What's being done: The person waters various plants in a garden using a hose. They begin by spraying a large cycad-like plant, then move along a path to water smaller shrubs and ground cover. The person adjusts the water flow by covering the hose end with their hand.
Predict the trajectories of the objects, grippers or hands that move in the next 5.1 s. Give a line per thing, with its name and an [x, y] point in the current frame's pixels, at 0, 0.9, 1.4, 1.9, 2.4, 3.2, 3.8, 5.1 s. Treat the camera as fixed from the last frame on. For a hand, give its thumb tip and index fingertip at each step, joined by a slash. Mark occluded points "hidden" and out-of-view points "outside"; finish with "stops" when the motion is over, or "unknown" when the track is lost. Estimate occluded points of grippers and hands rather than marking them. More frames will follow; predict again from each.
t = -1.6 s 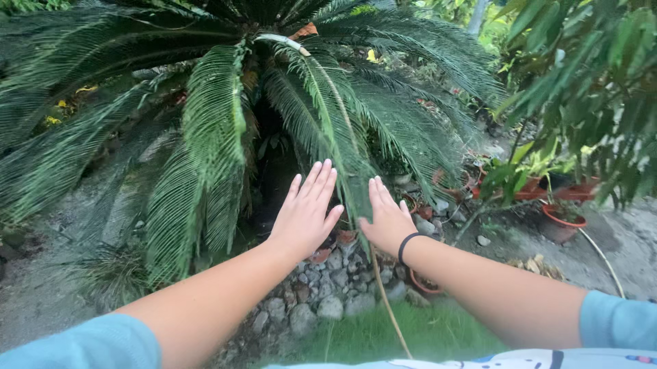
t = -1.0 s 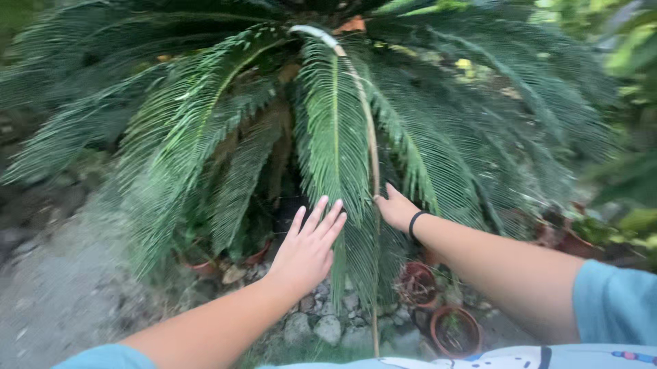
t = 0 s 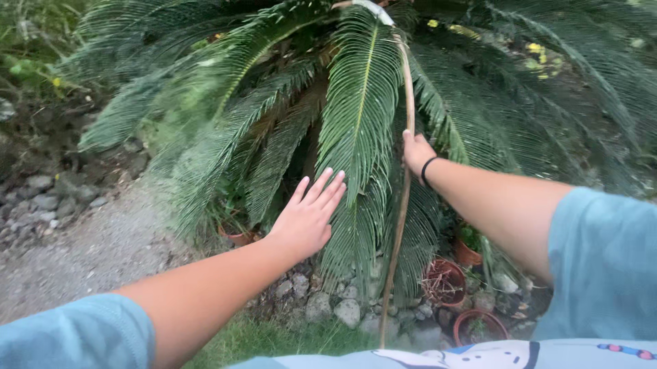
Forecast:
tan garden hose with grey tape: [410, 118] hidden outside hidden hidden hidden outside outside
left hand: [326, 228]/[339, 184] [421, 146]/[432, 143] [326, 140]/[324, 143] [297, 189]/[312, 211] [222, 231]/[239, 246] outside [232, 292]/[241, 289] [221, 345]/[230, 355]
right hand: [407, 132]/[405, 147] [442, 251]/[426, 258] outside outside outside [319, 259]/[291, 266] [249, 341]/[244, 324] outside

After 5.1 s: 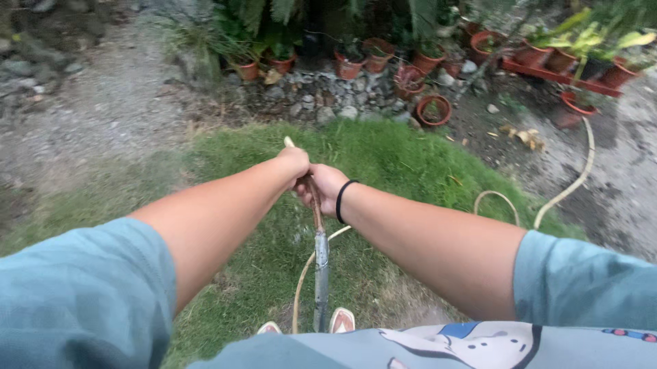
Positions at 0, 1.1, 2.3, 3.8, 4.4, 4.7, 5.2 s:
tan garden hose with grey tape: [321, 256] [254, 307] [248, 337] [235, 224] [240, 165] [242, 152] [246, 145]
left hand: [305, 153]/[309, 163] [330, 196]/[321, 206] [278, 229]/[285, 247] [276, 123]/[279, 146] [303, 85]/[299, 108] [307, 80]/[303, 102] [300, 68]/[297, 91]
right hand: [305, 166]/[298, 174] [337, 148]/[331, 159] [281, 152]/[285, 147] [286, 72]/[290, 72] [325, 55]/[328, 57] [331, 52]/[334, 54] [318, 41]/[321, 43]

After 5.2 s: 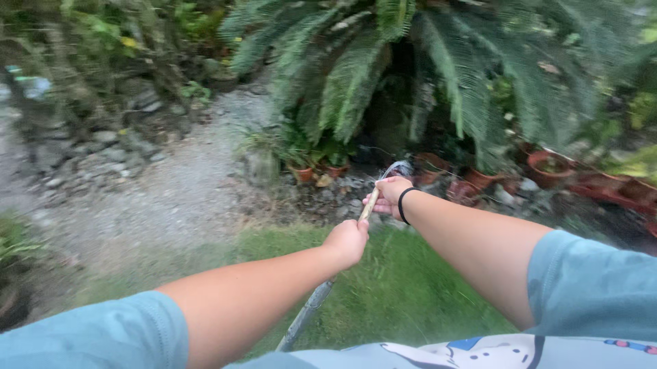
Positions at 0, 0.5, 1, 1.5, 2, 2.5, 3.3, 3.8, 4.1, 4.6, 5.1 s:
tan garden hose with grey tape: [313, 301] [304, 294] [314, 266] [322, 261] [323, 262] [323, 263] [317, 277] [288, 308] [259, 348] outside outside
left hand: [365, 221]/[363, 241] [347, 211]/[343, 228] [362, 185]/[356, 201] [365, 180]/[361, 194] [365, 179]/[360, 195] [363, 182]/[359, 196] [354, 190]/[351, 205] [314, 210]/[313, 224] [260, 232]/[265, 245] [173, 332]/[189, 340] outside
right hand: [378, 183]/[380, 183] [355, 176]/[356, 178] [373, 150]/[376, 149] [375, 146]/[377, 147] [372, 146]/[373, 147] [370, 149]/[371, 151] [360, 156]/[360, 157] [315, 170]/[316, 170] [252, 181]/[256, 179] [149, 277]/[155, 272] outside

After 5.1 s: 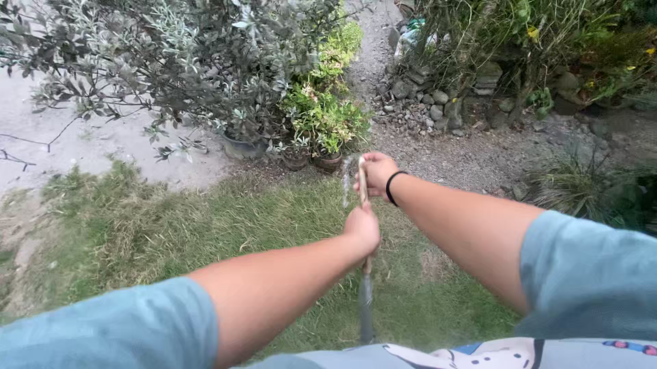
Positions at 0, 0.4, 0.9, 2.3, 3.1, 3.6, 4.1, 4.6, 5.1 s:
tan garden hose with grey tape: [366, 290] [410, 275] [473, 269] [509, 212] [550, 228] [568, 229] [575, 229] [570, 213] [573, 187]
left hand: [367, 202]/[369, 219] [397, 192]/[406, 202] [477, 201]/[482, 213] [557, 171]/[546, 181] [591, 186]/[590, 196] [611, 185]/[606, 195] [634, 176]/[625, 186] [653, 161]/outside [649, 135]/outside
right hand: [362, 165]/[361, 159] [372, 145]/[371, 144] [462, 139]/[461, 141] [586, 190]/[581, 184] [605, 207]/[600, 206] [609, 216]/[605, 213] [630, 210]/[623, 205] [647, 226]/[642, 221] outside

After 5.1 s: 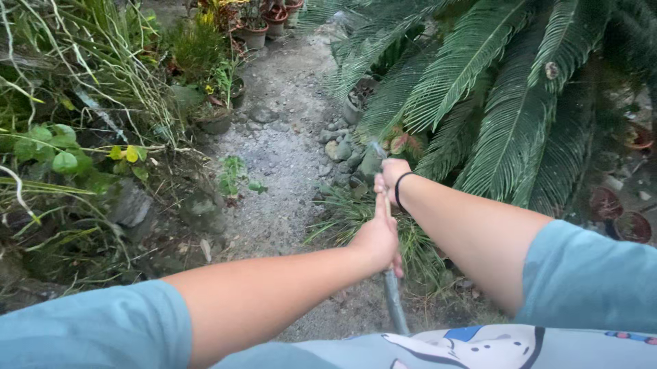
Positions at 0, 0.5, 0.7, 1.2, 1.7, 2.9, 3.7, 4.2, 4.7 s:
tan garden hose with grey tape: [392, 293] [380, 296] [378, 296] [376, 287] [440, 258] [493, 311] [455, 366] outside [530, 338]
left hand: [394, 220]/[376, 190] [383, 225]/[366, 189] [382, 227]/[366, 193] [388, 217]/[376, 183] [472, 176]/[458, 131] [585, 233]/[563, 164] [507, 307]/[485, 247] [517, 326]/[505, 261] [647, 274]/[637, 200]
right hand: [384, 163]/[381, 166] [382, 149]/[379, 150] [379, 155]/[376, 154] [397, 136]/[399, 135] [475, 80]/[476, 79] [546, 80]/[546, 80] [483, 189]/[480, 188] [524, 203]/[523, 205] [635, 105]/[641, 101]

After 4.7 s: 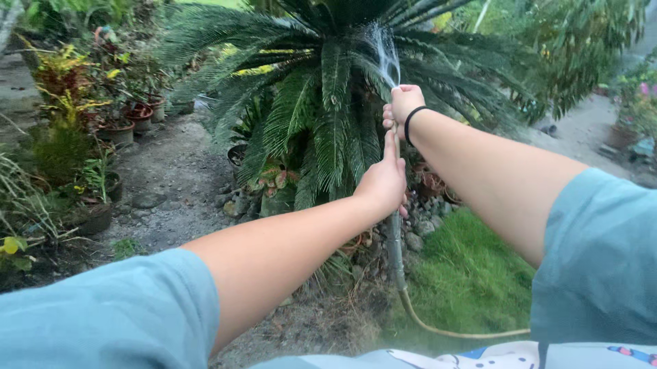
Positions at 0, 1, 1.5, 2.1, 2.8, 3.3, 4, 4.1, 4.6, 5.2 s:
tan garden hose with grey tape: [395, 251] [394, 311] [410, 288] [416, 252] [422, 258] [426, 316] [376, 341] [374, 348] [371, 368] [349, 347]
left hand: [404, 165]/[388, 130] [412, 236]/[395, 213] [433, 210]/[411, 174] [441, 176]/[413, 135] [450, 183]/[424, 145] [456, 248]/[435, 208] [394, 264]/[375, 226] [387, 267]/[368, 229] [369, 287]/[345, 254] [333, 269]/[311, 240]
right hand: [394, 92]/[397, 89] [387, 176]/[383, 181] [403, 148]/[402, 149] [402, 97]/[404, 93] [411, 115]/[411, 116] [423, 179]/[419, 183] [375, 184]/[378, 183] [365, 187]/[367, 186] [341, 221]/[339, 225] [321, 205]/[319, 203]

